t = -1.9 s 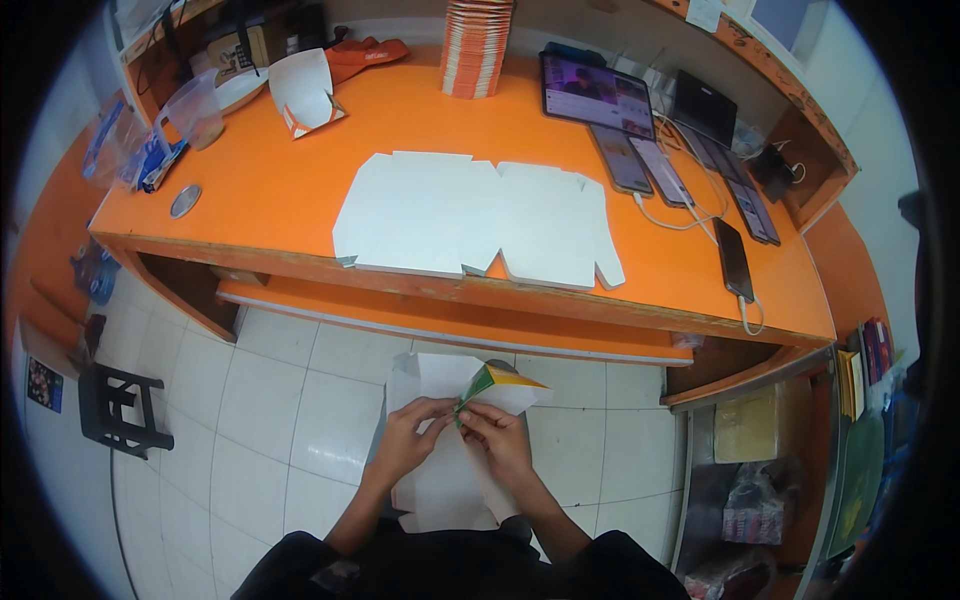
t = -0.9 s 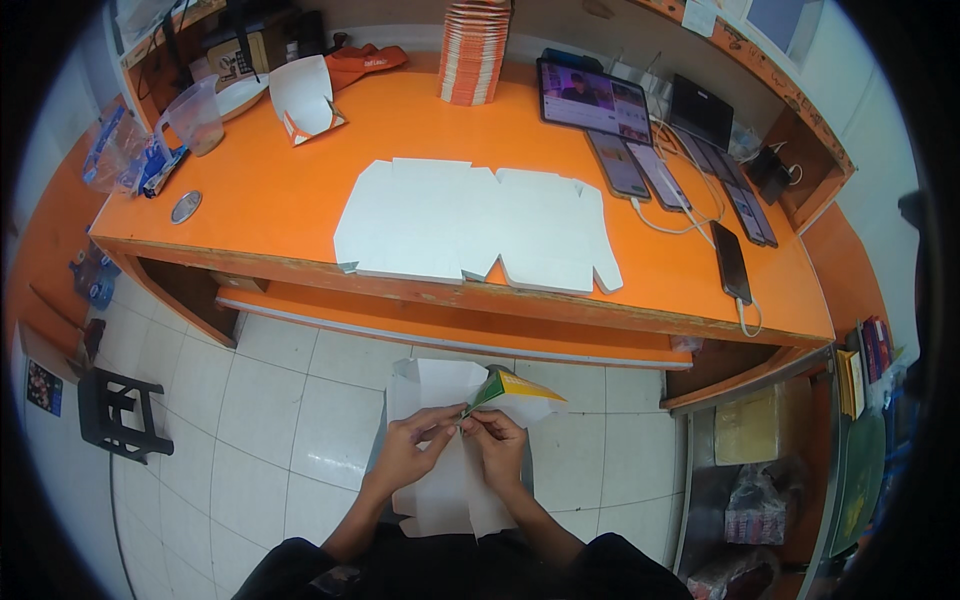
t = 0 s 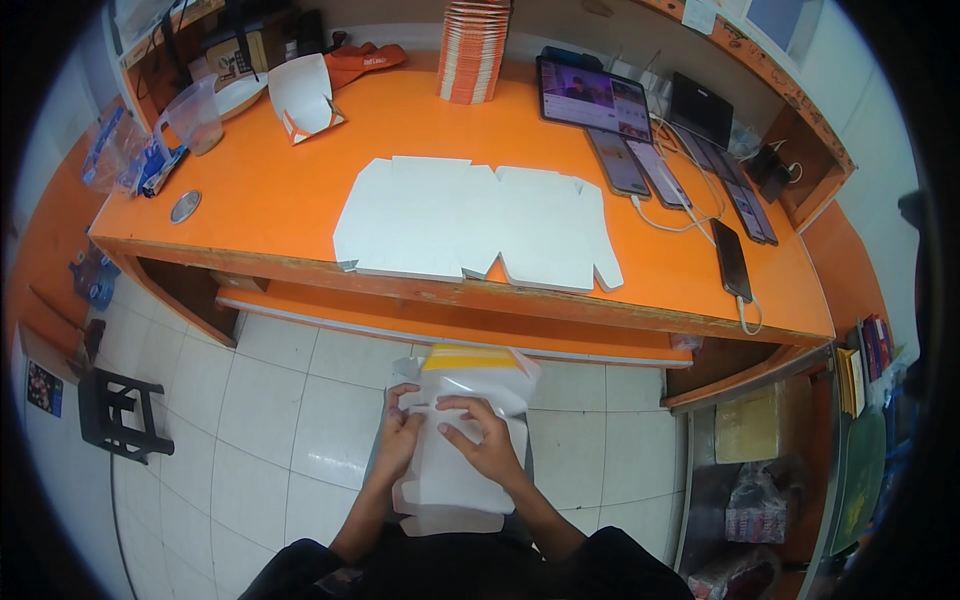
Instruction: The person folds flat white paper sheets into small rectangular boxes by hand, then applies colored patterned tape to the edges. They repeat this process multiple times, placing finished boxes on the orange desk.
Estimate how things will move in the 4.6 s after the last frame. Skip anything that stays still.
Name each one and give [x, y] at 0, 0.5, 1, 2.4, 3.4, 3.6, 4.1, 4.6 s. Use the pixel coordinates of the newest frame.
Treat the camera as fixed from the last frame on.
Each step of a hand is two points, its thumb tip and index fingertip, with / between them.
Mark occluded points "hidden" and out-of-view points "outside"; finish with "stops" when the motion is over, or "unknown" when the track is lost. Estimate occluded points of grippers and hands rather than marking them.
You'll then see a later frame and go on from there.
white paper food box with yellow, green and orange sides: [465, 412] [453, 396] [465, 405] [479, 429] [448, 405] [428, 400] [450, 384] [407, 427]
left hand: [422, 415]/[411, 386] [429, 425]/[420, 416] [426, 435]/[412, 443] [432, 464]/[423, 466] [391, 409]/[383, 422] [372, 402]/[365, 417] [449, 446]/[444, 427] [449, 436]/[441, 436]
right hand: [437, 431]/[441, 401] [435, 446]/[440, 435] [432, 454]/[435, 450] [438, 462]/[438, 458] [443, 444]/[443, 427] [461, 427]/[475, 411] [466, 432]/[464, 423] [461, 432]/[460, 429]

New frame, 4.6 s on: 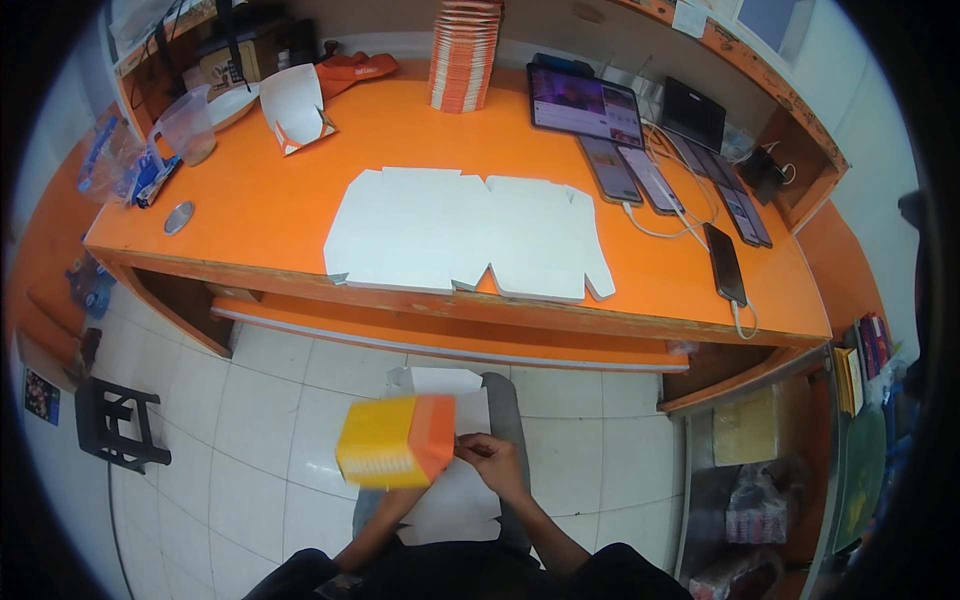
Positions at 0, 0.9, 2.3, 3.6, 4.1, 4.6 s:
white paper food box with yellow, green and orange sides: [402, 442] [398, 453] [348, 446] [344, 472] [367, 481] [387, 475]
left hand: [444, 452]/[436, 451] [439, 449]/[432, 445] [367, 441]/[355, 433] [371, 477]/[363, 466] [394, 464]/[390, 452] [415, 461]/[410, 446]
right hand: [456, 447]/[456, 444] [457, 449]/[453, 441] [398, 463]/[393, 443] [370, 442]/[368, 436] [409, 454]/[405, 452] [421, 452]/[419, 445]

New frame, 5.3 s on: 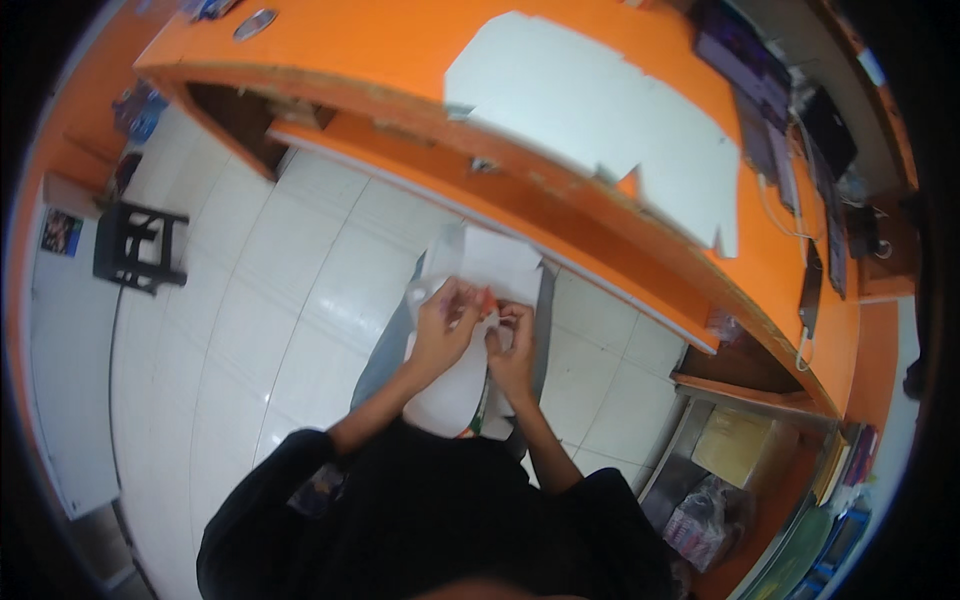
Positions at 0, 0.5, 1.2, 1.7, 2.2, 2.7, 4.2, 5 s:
white paper food box with yellow, green and orange sides: [450, 360] [444, 349] [443, 345] [440, 349] [439, 354] [445, 362] [479, 288] [504, 266]
left hand: [482, 302]/[478, 300] [475, 308]/[473, 298] [469, 311]/[467, 300] [467, 308]/[464, 302] [470, 314]/[469, 307] [462, 293]/[469, 291] [461, 349]/[506, 314] [459, 309]/[458, 286]
right hand: [490, 328]/[499, 311] [495, 309]/[497, 296] [487, 305]/[486, 300] [483, 314]/[481, 307] [487, 319]/[484, 314] [487, 306]/[488, 298] [503, 321]/[518, 294] [497, 321]/[520, 303]

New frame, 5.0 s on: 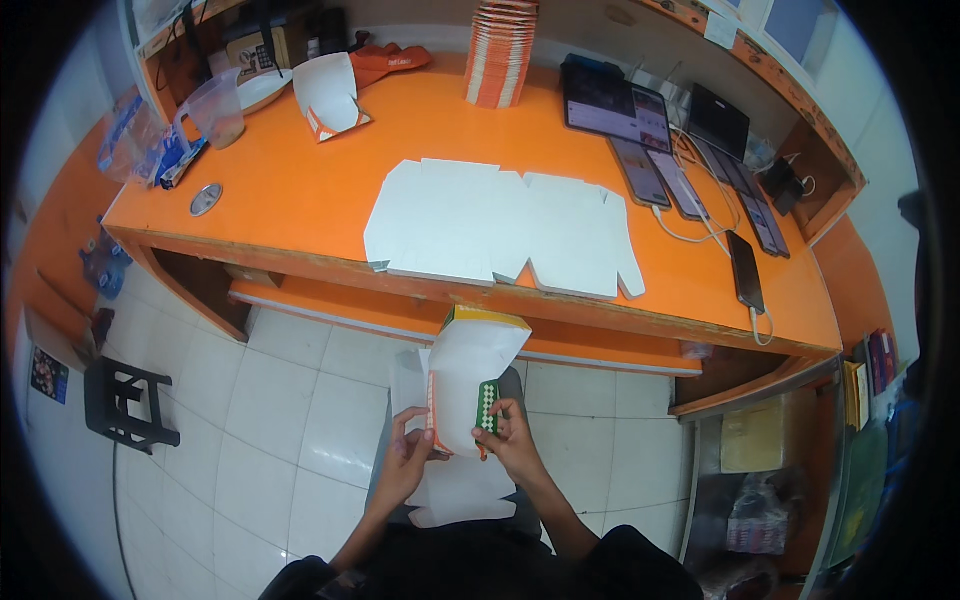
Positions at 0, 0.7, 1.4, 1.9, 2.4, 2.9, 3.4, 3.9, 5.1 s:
white paper food box with yellow, green and orange sides: [468, 382] [450, 380] [348, 405] [348, 141] [359, 148] stops
white paper box blank with colored printed underside: [459, 487] [459, 487] [459, 487] [454, 439] [460, 440] [455, 469] [445, 468] [436, 462] [435, 465]
left hand: [433, 432]/[427, 412] [437, 450]/[429, 417] [291, 479]/[286, 469] [308, 210]/[297, 177] [417, 439]/[387, 412] [444, 387]/[439, 355] [428, 392]/[430, 362] [430, 395]/[423, 365] [418, 387]/[420, 370]
right hand: [472, 432]/[488, 411] [467, 446]/[467, 411] [479, 426]/[477, 402] [469, 419]/[480, 393] [449, 370]/[459, 351] [499, 388]/[504, 372] [461, 401]/[463, 371] [458, 391]/[459, 365] [453, 394]/[449, 375]

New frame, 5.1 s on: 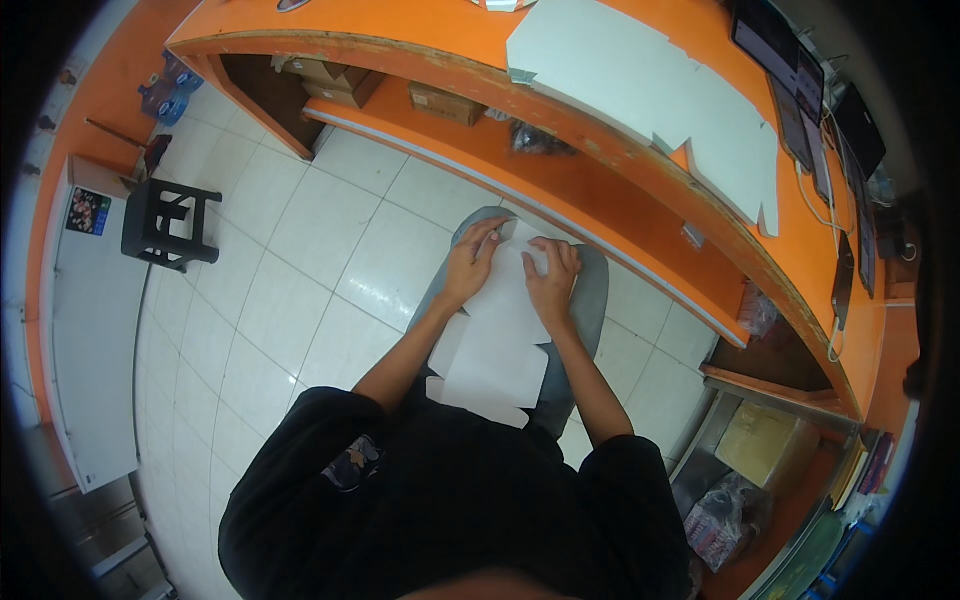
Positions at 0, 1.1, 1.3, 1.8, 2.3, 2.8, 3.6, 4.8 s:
white paper box blank with colored printed underside: [497, 327] [516, 340] [521, 342] [527, 346] [527, 330] [510, 315] [513, 321] [526, 327]
left hand: [496, 237]/[504, 219] [543, 278]/[541, 273] [548, 281]/[547, 276] [545, 298]/[550, 291] [520, 246]/[518, 252] [513, 264]/[485, 244] [522, 287]/[519, 281] [529, 289]/[533, 283]
right hand: [529, 256]/[532, 234] [564, 278]/[573, 267] [560, 288]/[564, 276] [551, 296]/[559, 279] [477, 325]/[531, 260] [466, 308]/[503, 258] [539, 284]/[535, 273] [539, 293]/[550, 278]

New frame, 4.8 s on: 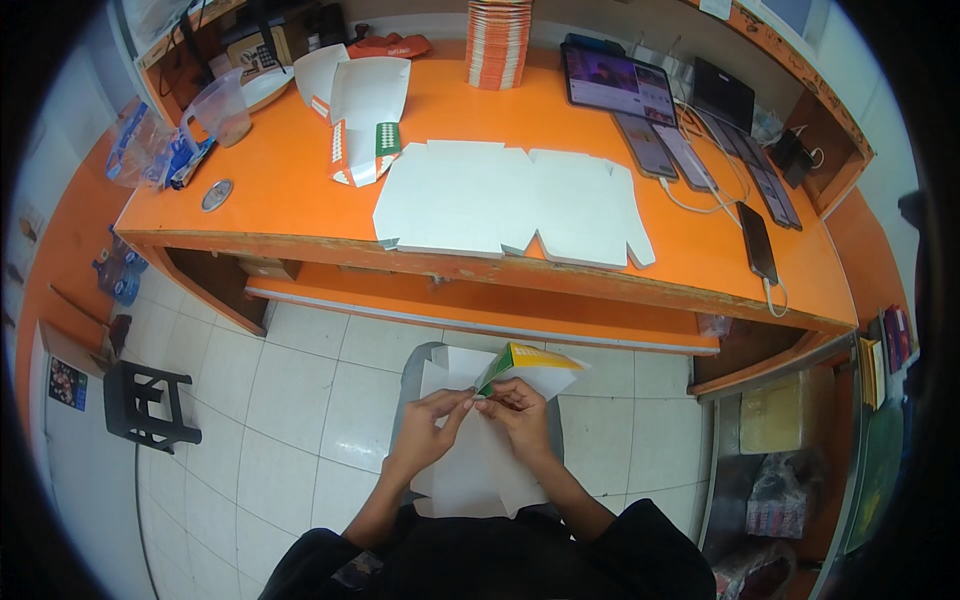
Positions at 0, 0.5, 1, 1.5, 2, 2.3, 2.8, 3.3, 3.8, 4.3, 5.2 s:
white paper box blank with colored printed underside: [480, 435] [483, 435] [487, 435] [487, 434] [498, 436] [508, 427] [476, 394] [480, 400] [486, 423] [504, 406] [515, 407]
left hand: [469, 404]/[472, 397] [470, 412]/[469, 402] [473, 402]/[472, 395] [473, 402]/[470, 394] [490, 433]/[492, 395] [479, 432]/[474, 384] [438, 397]/[431, 388] [435, 427]/[422, 435] [438, 438]/[430, 441] [455, 424]/[449, 419] [460, 412]/[458, 408]
right hand: [481, 403]/[486, 388] [487, 403]/[483, 393] [484, 408]/[480, 391] [486, 409]/[485, 393] [493, 404]/[496, 397] [498, 382]/[504, 358] [445, 440]/[445, 427] [450, 440]/[447, 439] [445, 441]/[438, 437] [467, 426]/[461, 417] [469, 417]/[467, 409]

